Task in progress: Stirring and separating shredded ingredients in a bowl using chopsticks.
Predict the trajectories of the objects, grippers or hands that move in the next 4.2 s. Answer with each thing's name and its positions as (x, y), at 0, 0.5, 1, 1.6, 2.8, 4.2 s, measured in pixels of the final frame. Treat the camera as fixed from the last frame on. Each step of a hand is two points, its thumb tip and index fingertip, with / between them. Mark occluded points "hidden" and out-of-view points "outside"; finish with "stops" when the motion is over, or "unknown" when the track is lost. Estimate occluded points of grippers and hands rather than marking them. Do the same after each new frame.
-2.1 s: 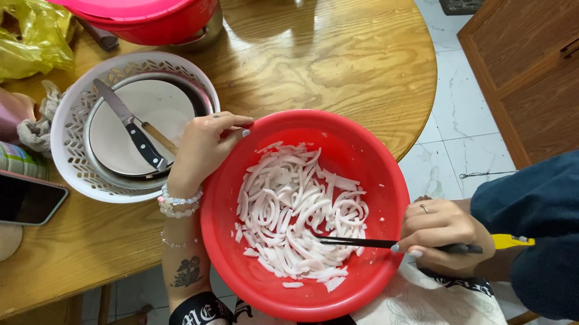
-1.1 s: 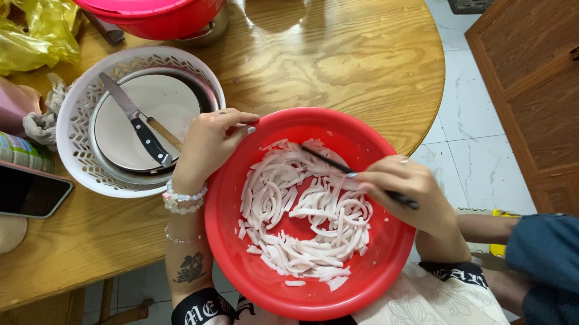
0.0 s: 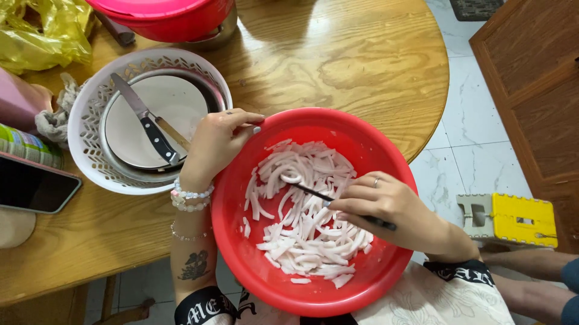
black chopsticks: (340, 204) (389, 178) (417, 212) (391, 246) (400, 211) (378, 211)
shredded white strips: (308, 211) (312, 211) (314, 213) (310, 215) (331, 197) (313, 202)
right hand: (338, 216)/(334, 208) (397, 185)/(388, 179) (423, 214)/(411, 212) (411, 253)/(393, 249) (408, 211)/(400, 214) (377, 219)/(373, 221)

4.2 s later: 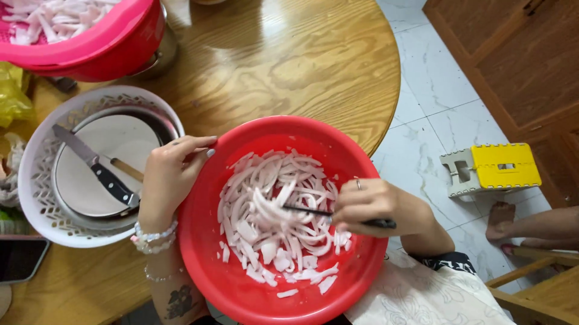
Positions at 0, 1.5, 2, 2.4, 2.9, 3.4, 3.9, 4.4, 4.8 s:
black chopsticks: (337, 215) (364, 186) (366, 192) (374, 191) (359, 194) stops
right hand: (336, 224)/(335, 225) (418, 192)/(430, 164) (423, 219)/(409, 205) (481, 179)/(453, 193) (415, 207)/(432, 172) outside (377, 295)/outside (379, 293)/outside (384, 296)/outside

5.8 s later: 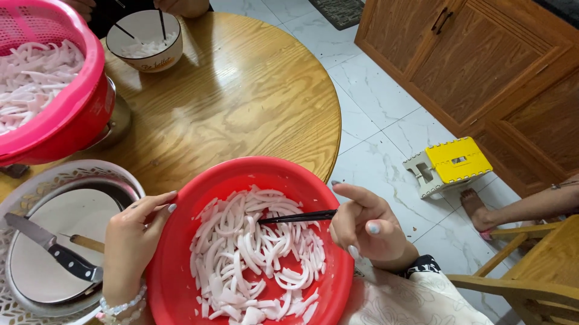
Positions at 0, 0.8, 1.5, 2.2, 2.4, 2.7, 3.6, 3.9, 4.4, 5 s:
black chopsticks: (312, 216) (312, 216) (306, 215) (257, 219) (247, 254) (301, 302) (315, 214) (289, 200) (318, 277) (263, 229)
shredded white strips: (254, 253) (254, 253) (254, 253) (251, 260) (249, 263) (247, 267) (251, 257) (251, 255) (243, 259) (242, 259)

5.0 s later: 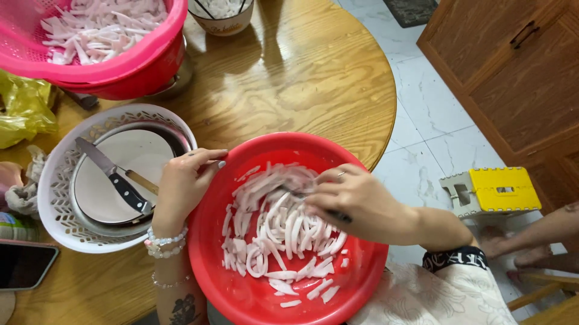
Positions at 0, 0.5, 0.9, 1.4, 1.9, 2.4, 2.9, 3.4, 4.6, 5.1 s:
black chopsticks: (315, 202) (377, 237) (315, 249) (252, 204) (237, 218) (241, 219) (237, 222) (237, 222) (234, 220) (239, 214)
shredded white strips: (282, 227) (284, 237) (278, 237) (284, 240) stops
left hand: (215, 164)/(228, 154) (214, 163)/(226, 150) (217, 160)/(225, 149) (229, 236)/(243, 200) (238, 224)/(242, 216) (233, 221)/(240, 217) (234, 228)/(238, 224) (234, 231)/(241, 224) (239, 227)/(244, 222) (246, 222)/(250, 211)
right hand: (308, 212)/(312, 207) (372, 249)/(361, 246) (311, 263)/(305, 252) (241, 222)/(254, 209) (249, 223)/(246, 202) outside (393, 324)/outside (378, 299)/(363, 315) (279, 272)/(256, 252) (227, 220)/(208, 208)

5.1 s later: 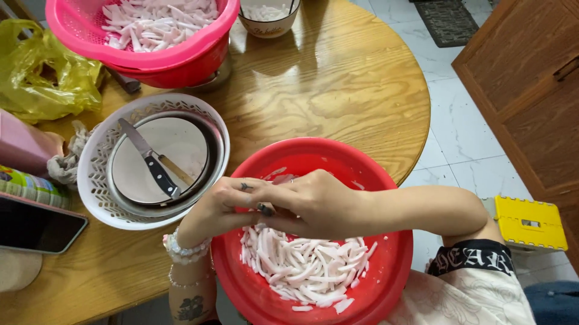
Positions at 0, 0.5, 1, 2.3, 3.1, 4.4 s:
black chopsticks: (270, 211) (308, 218) (299, 228) (362, 199) (367, 184) (370, 239)
shredded white strips: (304, 249) (301, 241) (302, 242) (308, 225) stops
left hand: (273, 220)/(279, 210) (257, 168)/(258, 149) (254, 165)/(261, 145) (252, 160)/(260, 142) stops
right hand: (259, 215)/(244, 201) (305, 223)/(310, 222) (301, 231)/(305, 233) (350, 201)/(362, 205) (351, 188)/(369, 193) (367, 249)/(383, 247)

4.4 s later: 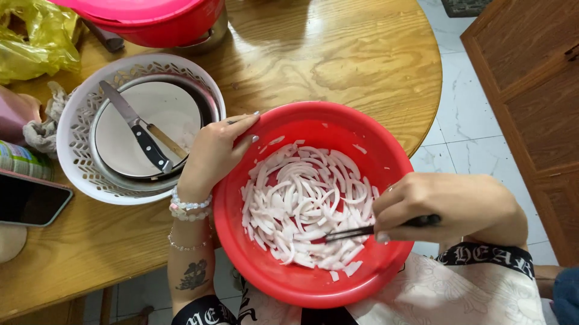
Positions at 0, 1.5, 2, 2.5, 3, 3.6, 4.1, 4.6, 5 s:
black chopsticks: (380, 228) (349, 173) (349, 177) (366, 191) (329, 223) (305, 252) (386, 181) (339, 175) (428, 256)
shredded white strips: (308, 206) (309, 203) (308, 205) (306, 205) (292, 213) (287, 210) (306, 204) (306, 206) (313, 198)
right hand: (377, 240)/(393, 236) (347, 184)/(355, 185) (345, 191)/(340, 182) (357, 196)/(367, 199) (328, 237)/(332, 234) (313, 270)/(303, 261) (377, 189)/(377, 188) (338, 185)/(331, 184) (423, 266)/(411, 261)

